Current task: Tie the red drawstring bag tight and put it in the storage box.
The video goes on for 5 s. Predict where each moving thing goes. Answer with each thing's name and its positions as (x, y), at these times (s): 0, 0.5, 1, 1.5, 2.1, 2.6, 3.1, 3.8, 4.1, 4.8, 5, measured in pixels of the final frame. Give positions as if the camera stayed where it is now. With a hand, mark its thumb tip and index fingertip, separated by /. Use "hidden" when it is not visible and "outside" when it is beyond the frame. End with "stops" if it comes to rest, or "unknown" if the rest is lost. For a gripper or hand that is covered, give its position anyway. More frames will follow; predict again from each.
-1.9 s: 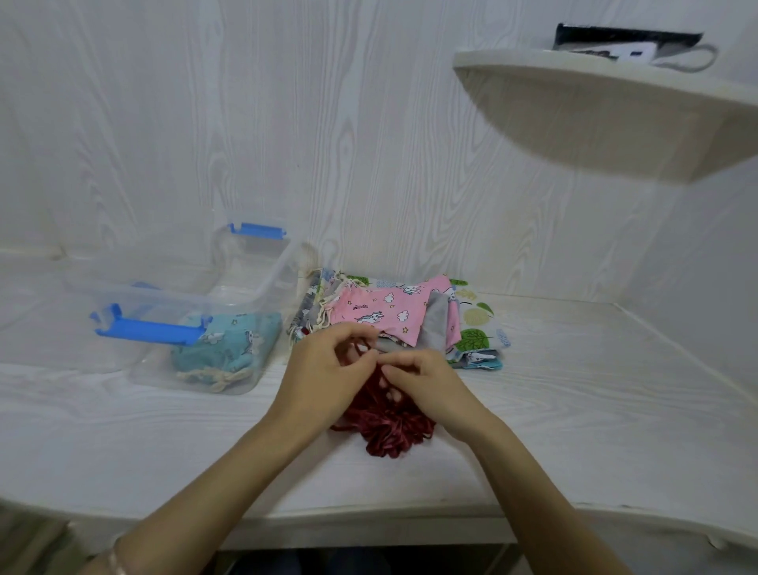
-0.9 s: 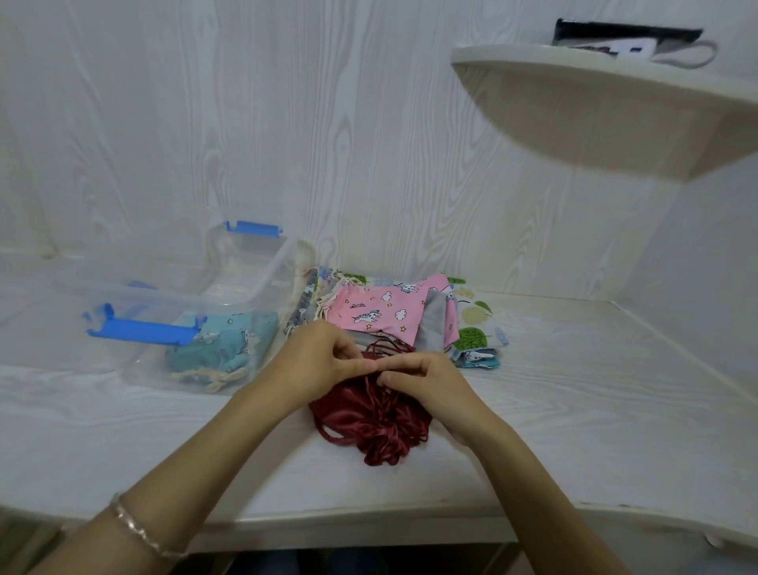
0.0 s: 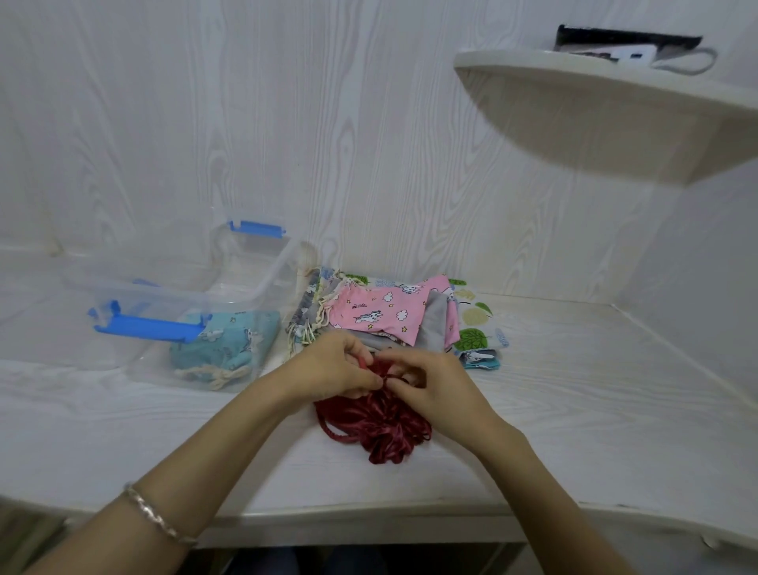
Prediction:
red satin drawstring bag: (379, 417) (379, 418) (381, 403) (382, 409) (381, 414) (382, 405) (367, 395) (367, 353) (332, 164) (184, 257) (189, 293)
left hand: (380, 387)/(372, 369) (374, 372)/(387, 368) (376, 363)/(375, 376) (385, 361)/(396, 372) (390, 368)/(392, 375) (365, 377)/(368, 372) (330, 380)/(325, 381) (357, 305)/(378, 380) (295, 81)/(354, 182) (180, 226)/(178, 245) (182, 270)/(183, 278)
right hand: (387, 383)/(371, 360) (383, 376)/(373, 371) (389, 372)/(402, 357) (391, 365)/(389, 365) (389, 367)/(387, 377) (421, 377)/(423, 393) (441, 410)/(441, 423) (370, 345)/(363, 335) (337, 137)/(330, 115) (208, 271)/(214, 260) (195, 319)/(206, 313)

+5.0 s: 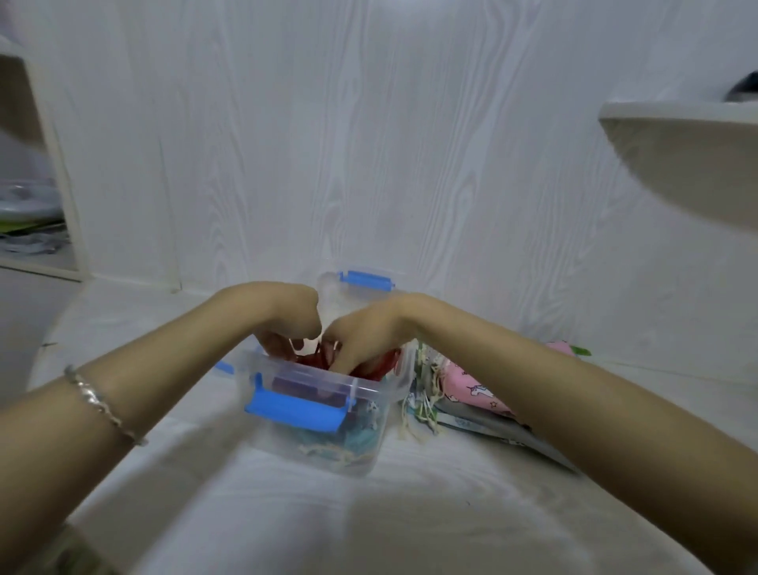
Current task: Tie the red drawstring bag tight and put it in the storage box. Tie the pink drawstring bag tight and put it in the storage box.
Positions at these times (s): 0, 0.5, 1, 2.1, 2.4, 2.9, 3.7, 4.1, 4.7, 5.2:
red satin drawstring bag: (332, 370) (341, 406) (352, 381) (362, 408) stops
pink unicorn drawstring bag: (471, 389) (471, 389) (471, 389) (564, 364) (568, 397) (546, 433) (598, 549) (593, 554) (598, 556) (582, 520)
left hand: (309, 331)/(306, 339) (332, 414)/(324, 414) (351, 368)/(331, 359) (538, 326)/(543, 336) (540, 351)/(540, 393) (484, 312)/(518, 336) (577, 331)/(602, 372) (585, 363)/(570, 419) (623, 431)/(617, 473) (594, 356)/(576, 400)
right hand: (323, 390)/(329, 380) (377, 376)/(365, 381) (363, 295)/(339, 297) (537, 355)/(525, 336) (596, 341)/(578, 334) (635, 390)/(607, 382) (570, 408)/(546, 395) (582, 428)/(579, 445) (587, 426)/(591, 405) (576, 396)/(552, 395)

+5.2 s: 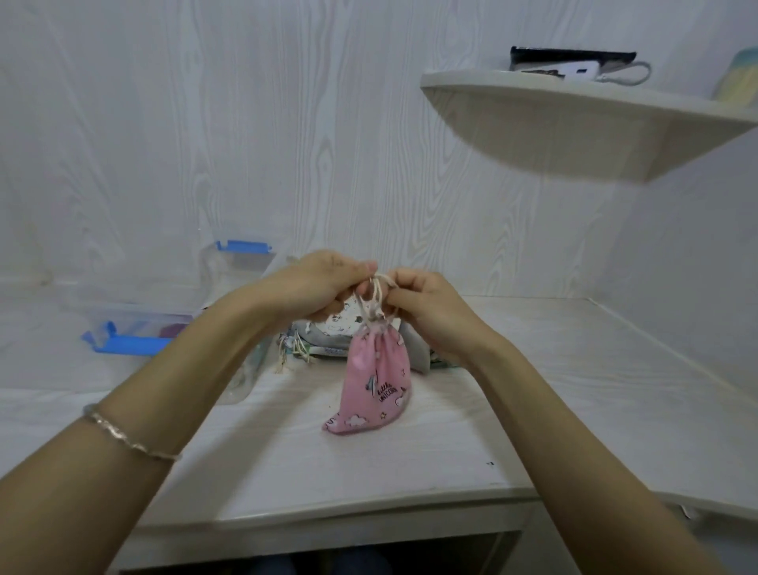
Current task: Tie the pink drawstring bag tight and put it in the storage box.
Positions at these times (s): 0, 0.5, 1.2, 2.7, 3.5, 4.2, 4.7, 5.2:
pink unicorn drawstring bag: (374, 379) (327, 366) (343, 379) (342, 375) (340, 369) (344, 374) (345, 376) (346, 380)
left hand: (378, 264)/(362, 295) (360, 250)/(347, 282) (338, 248)/(330, 285) (361, 304)/(358, 311) (360, 288)/(352, 301) (360, 292)/(360, 306) (358, 295)/(364, 310) (358, 299)/(362, 312)
right hand: (379, 299)/(364, 302) (351, 273)/(353, 260) (343, 310)/(338, 327) (360, 317)/(372, 299) (357, 291)/(350, 300) (365, 304)/(368, 293) (362, 302)/(371, 296) (370, 299)/(362, 303)

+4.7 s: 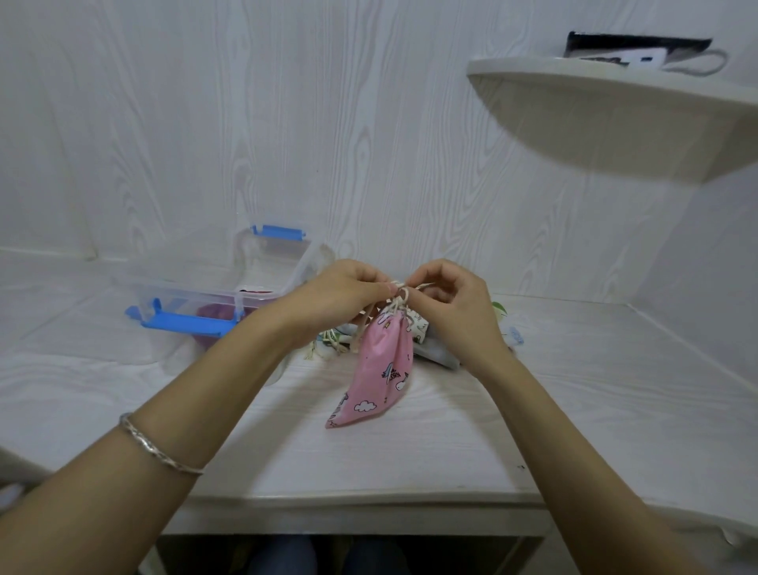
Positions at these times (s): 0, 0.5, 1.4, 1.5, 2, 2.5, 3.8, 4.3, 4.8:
pink unicorn drawstring bag: (379, 368) (380, 371) (384, 381) (383, 380) (383, 375) (380, 377) (377, 379) (381, 386) (384, 392)
left hand: (396, 287)/(401, 302) (397, 291)/(399, 304) (385, 300)/(386, 307) (383, 299)/(385, 305) (380, 309)/(380, 311) (368, 300)/(371, 307) (366, 302)/(357, 298) (378, 304)/(373, 296) (383, 311)/(387, 305)
right hand: (400, 294)/(410, 288) (408, 291)/(400, 294) (377, 286)/(383, 321) (376, 294)/(381, 317) (409, 263)/(418, 289) (408, 285)/(396, 282) (375, 306)/(376, 290) (380, 320)/(381, 309) (382, 325)/(407, 302)

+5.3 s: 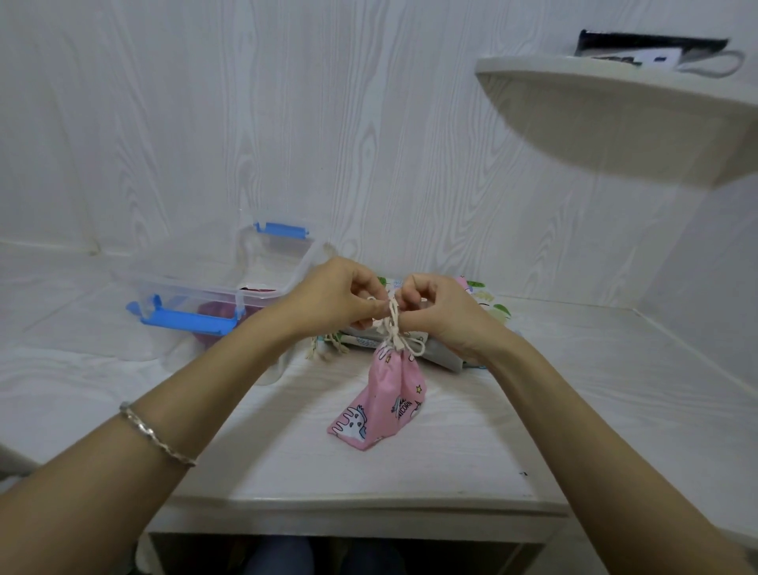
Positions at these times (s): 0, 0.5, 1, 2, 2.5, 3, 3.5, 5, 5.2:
pink unicorn drawstring bag: (386, 396) (387, 394) (387, 392) (390, 383) (392, 389) (388, 371) (399, 191) (281, 306) (283, 303)
left hand: (391, 310)/(388, 313) (389, 307)/(384, 325) (401, 316)/(385, 335) (396, 302)/(395, 319) (388, 320)/(383, 330) (373, 286)/(359, 311) (349, 150)/(426, 230) (230, 344)/(232, 341) unknown
right hand: (392, 327)/(418, 308) (394, 325)/(399, 310) (392, 320)/(396, 306) (397, 302)/(395, 306) (424, 310)/(423, 319) (403, 323)/(393, 314) (403, 154)/(405, 146) (277, 314)/(280, 309) (282, 316)/(275, 310)

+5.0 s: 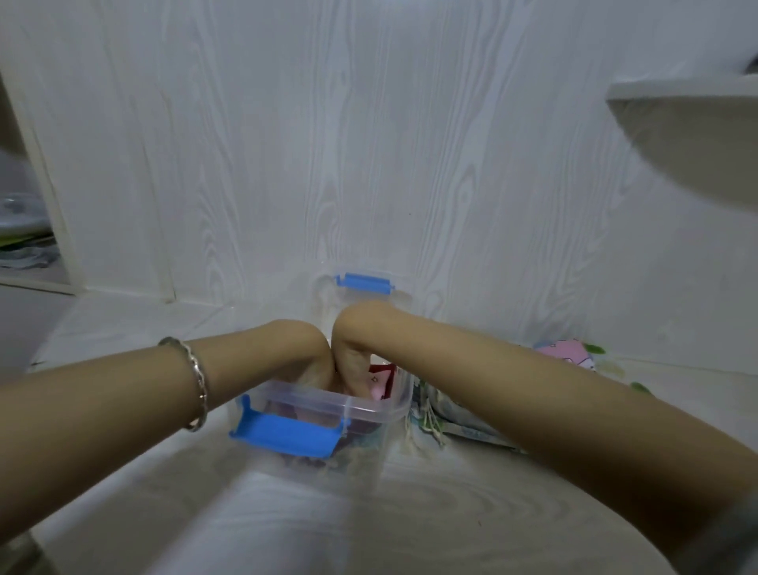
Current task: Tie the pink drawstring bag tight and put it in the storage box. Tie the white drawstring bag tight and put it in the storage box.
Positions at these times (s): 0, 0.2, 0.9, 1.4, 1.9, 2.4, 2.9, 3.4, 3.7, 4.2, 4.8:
pink unicorn drawstring bag: (373, 385) (376, 382) (357, 406) stops
white printed drawstring bag: (456, 410) (456, 410) (509, 396) (575, 369) (536, 458) (565, 493) (582, 533) (587, 565) (575, 553) (582, 554) outside
right hand: (366, 392)/(367, 383) (372, 395)/(359, 380) (536, 404)/(512, 399) (547, 371)/(545, 343) (568, 438)/(546, 433) (636, 459)/(644, 490) (634, 455)/(620, 460) (571, 504)/(564, 523) (578, 494)/(555, 496) (596, 519)/(568, 493) (573, 511)/(557, 480)

